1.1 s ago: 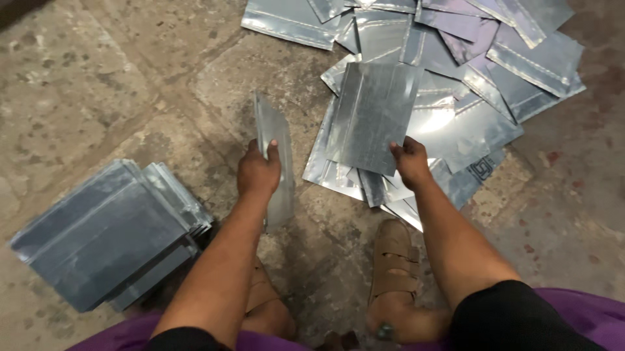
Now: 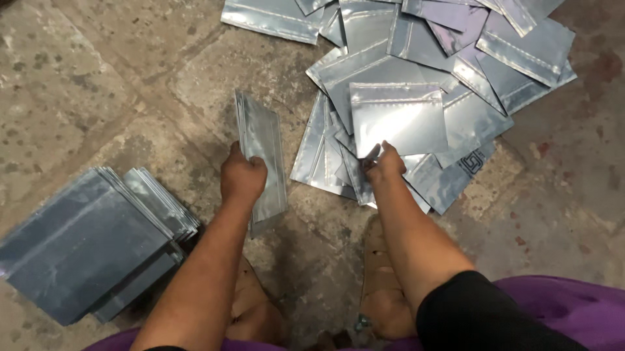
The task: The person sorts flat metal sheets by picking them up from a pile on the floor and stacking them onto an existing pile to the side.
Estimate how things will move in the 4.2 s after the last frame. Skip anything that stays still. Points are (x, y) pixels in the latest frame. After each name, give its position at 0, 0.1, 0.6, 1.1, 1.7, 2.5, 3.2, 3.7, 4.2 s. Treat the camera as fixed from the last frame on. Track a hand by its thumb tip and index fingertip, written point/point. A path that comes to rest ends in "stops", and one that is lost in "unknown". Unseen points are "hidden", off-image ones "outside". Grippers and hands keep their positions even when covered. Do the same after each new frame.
bundle of metal sheets: (262, 159) (262, 158) (262, 158) (263, 156) (263, 155) (264, 149) stops
flat silver metal sheet: (398, 119) (403, 118) (345, 93) hidden hidden hidden hidden hidden hidden
flat silver metal sheet: (369, 78) (369, 78) (369, 78) (369, 78) (375, 84) (386, 177) (285, 224) (225, 217) (243, 207)
left hand: (253, 158)/(242, 142) (253, 156)/(242, 140) (260, 139)/(249, 143) (257, 158)/(247, 142) (257, 157)/(247, 139) (261, 154)/(249, 139) (266, 144)/(254, 138) (263, 136)/(256, 142) (260, 157)/(250, 139)
right hand: (386, 141)/(388, 151) (395, 130)/(387, 129) (364, 116)/(371, 102) (340, 148)/(340, 133) (404, 98)/(419, 123) (415, 182)/(409, 180) (358, 158)/(368, 157) (319, 151)/(330, 161) (319, 153)/(329, 166)

